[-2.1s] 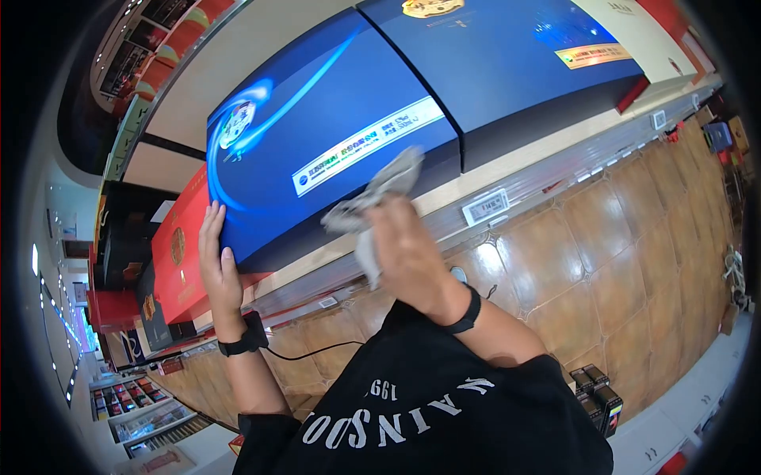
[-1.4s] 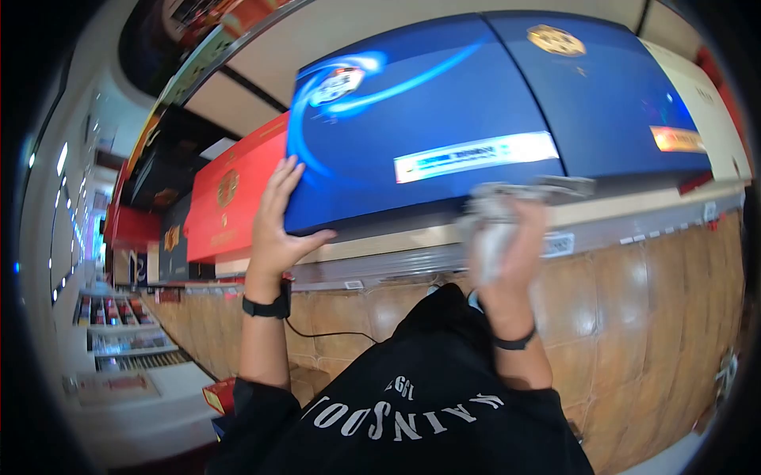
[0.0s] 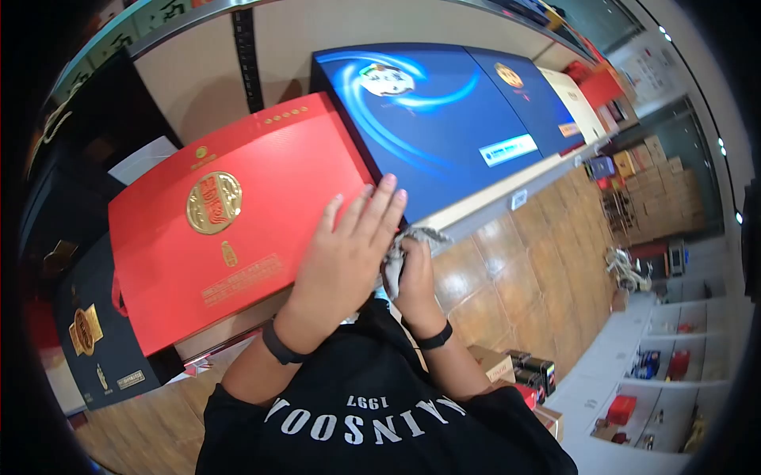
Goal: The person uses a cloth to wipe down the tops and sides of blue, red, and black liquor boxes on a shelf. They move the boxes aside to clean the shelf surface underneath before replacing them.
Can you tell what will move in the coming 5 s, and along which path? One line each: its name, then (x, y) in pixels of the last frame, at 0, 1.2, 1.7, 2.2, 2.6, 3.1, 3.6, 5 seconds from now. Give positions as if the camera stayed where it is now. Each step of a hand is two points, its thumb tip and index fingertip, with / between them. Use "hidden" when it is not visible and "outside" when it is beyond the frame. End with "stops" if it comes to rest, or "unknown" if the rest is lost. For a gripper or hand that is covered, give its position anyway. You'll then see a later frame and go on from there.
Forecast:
grey cleaning cloth: (404, 247) (470, 210) (474, 209) (478, 207) (482, 206) (487, 198) (312, 211) (269, 206)
left hand: (377, 246)/(397, 192) (585, 339)/(594, 314) unknown
right hand: (387, 263)/(399, 241) (470, 210)/(479, 194) unknown

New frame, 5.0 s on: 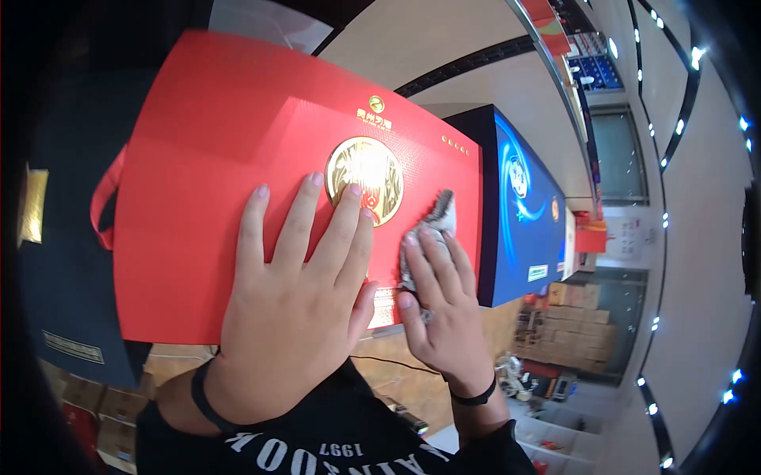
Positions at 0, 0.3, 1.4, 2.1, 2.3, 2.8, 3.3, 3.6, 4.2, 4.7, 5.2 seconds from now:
grey cleaning cloth: (429, 237) (398, 200) (454, 129) (448, 198) (455, 229) (458, 142) (453, 125) (409, 101) (241, 47) (304, 35) (433, 110)
left hand: (352, 288)/(357, 219) (349, 287)/(345, 222) (360, 294)/(353, 229) (351, 295)/(338, 211) (347, 295)/(336, 208) (351, 299)/(335, 215) (354, 297)/(329, 217) (356, 290)/(324, 212) (350, 294)/(327, 212) (349, 294)/(326, 216) (348, 298)/(320, 222)
right hand: (401, 295)/(408, 242) (384, 286)/(374, 220) (434, 169)/(421, 144) (422, 258)/(437, 197) (433, 285)/(448, 229) (444, 161)/(437, 136) (442, 92)/(453, 137) (418, 76)/(414, 104) outside/(212, 45) (268, 31)/(254, 38) (388, 81)/(373, 88)

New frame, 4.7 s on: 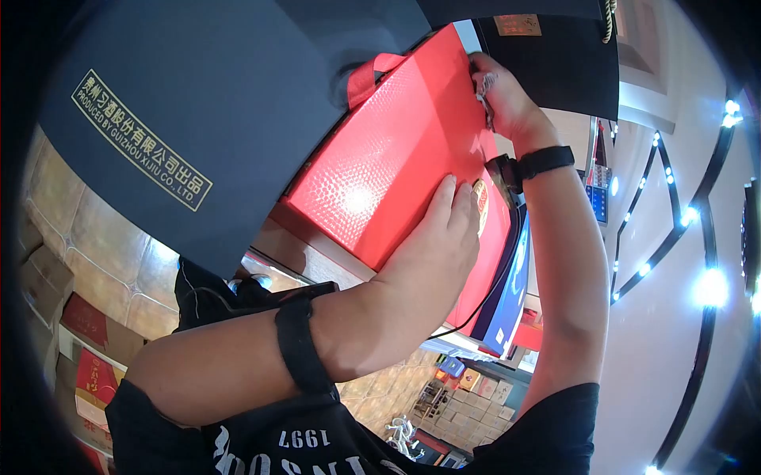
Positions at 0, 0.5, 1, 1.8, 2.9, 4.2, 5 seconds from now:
grey cleaning cloth: (483, 93) (504, 187) (509, 215) (479, 311) (461, 358) (441, 322) (468, 341)
left hand: (451, 279)/(468, 220) (454, 281)/(467, 222) (453, 282)/(468, 222) (423, 287)/(475, 232) (385, 283)/(468, 252) (387, 279)/(470, 248) (380, 273)/(462, 241)
right hand: (466, 71)/(446, 62) (489, 152)/(470, 148) (503, 181)/(490, 197) (464, 337)/(478, 308) (454, 366)/(472, 360) (430, 343)/(434, 332) (461, 340)/(464, 343)

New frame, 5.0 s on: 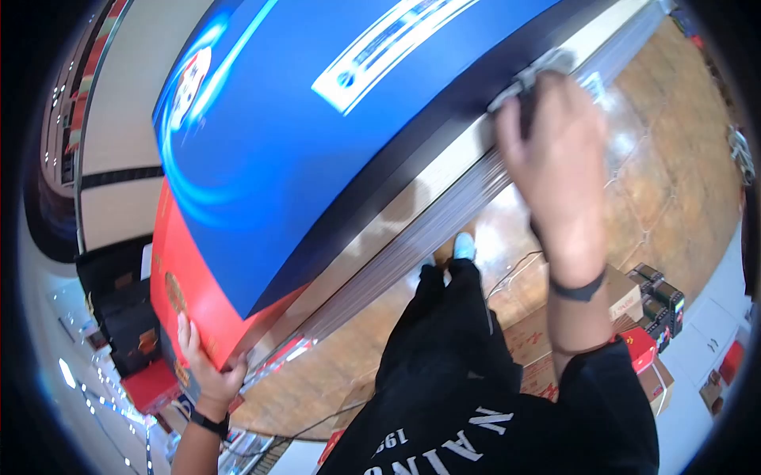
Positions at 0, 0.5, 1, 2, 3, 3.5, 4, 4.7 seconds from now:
grey cleaning cloth: (531, 81) (592, 24) (631, 0) (432, 196) (266, 337) (235, 377) (233, 378) (314, 317)
left hand: (234, 354)/(190, 321) (232, 358)/(189, 323) (231, 355)/(189, 324) (241, 358)/(193, 324) (238, 354)/(190, 324) (222, 411)/(210, 404) (218, 405)/(203, 394) (196, 382)/(181, 370)
right hand: (515, 107)/(530, 96) (585, 54)/(590, 44) outside (432, 215)/(440, 174) (281, 361)/(268, 343) (252, 393)/(239, 382) (246, 389)/(237, 379) (290, 319)/(287, 286)

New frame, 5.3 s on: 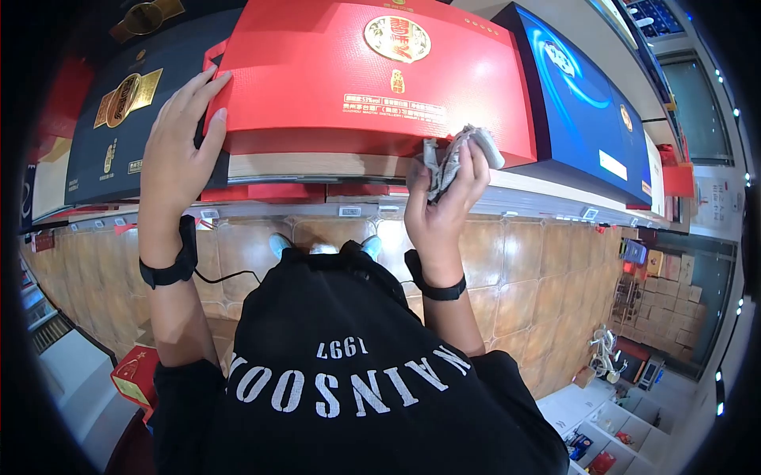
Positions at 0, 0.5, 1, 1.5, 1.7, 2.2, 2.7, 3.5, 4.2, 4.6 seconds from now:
grey cleaning cloth: (458, 158) (475, 170) (272, 136) (279, 167) (352, 174) (523, 191) (536, 199) (252, 102) (285, 16) (320, 7)
left hand: (217, 111)/(221, 75) (218, 113)/(221, 75) (189, 105)/(200, 78) (179, 105)/(198, 84) (184, 104)/(203, 85) (213, 112)/(210, 84) (214, 118)/(199, 79) (191, 143)/(186, 106) (192, 156)/(190, 103) (204, 159)/(211, 104)
right hand: (429, 172)/(469, 141) (450, 171)/(498, 145) (271, 187)/(225, 167) (291, 178)/(276, 165) (369, 172)/(357, 164) (533, 191)/(536, 182) (545, 206)/(549, 191) (247, 150)/(255, 117) (277, 54)/(283, 37) (313, 13)/outside

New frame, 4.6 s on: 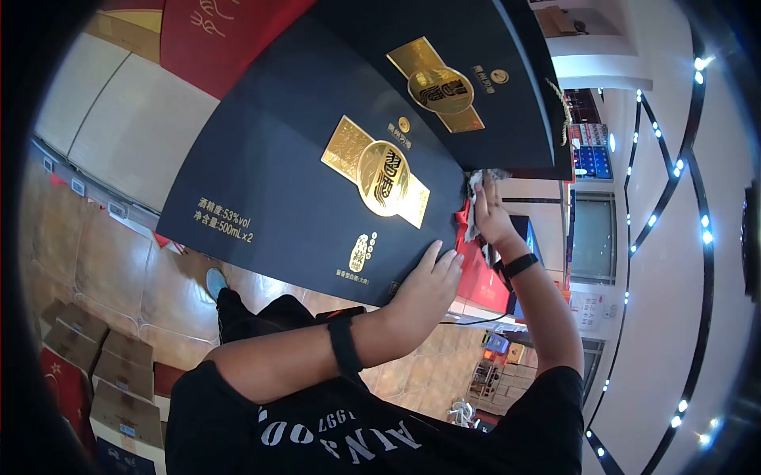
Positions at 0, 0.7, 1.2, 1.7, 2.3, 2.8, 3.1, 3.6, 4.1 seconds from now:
grey cleaning cloth: (480, 202) (501, 218) (521, 228) (519, 239) (497, 265) (483, 260) (483, 232) (483, 226) (486, 233)
left hand: (439, 303)/(456, 268) (440, 301)/(456, 269) (445, 299)/(456, 267) (437, 306)/(454, 272) (435, 309)/(456, 273) (434, 312)/(461, 271) (470, 335)/(482, 309) outside outside
right hand: (474, 201)/(477, 180) (503, 193)/(498, 192) (519, 220)/(517, 221) (520, 235)/(521, 234) (491, 293)/(497, 275) (476, 283)/(482, 254) (476, 260)/(481, 231) (482, 254)/(484, 227) (483, 254)/(484, 227)

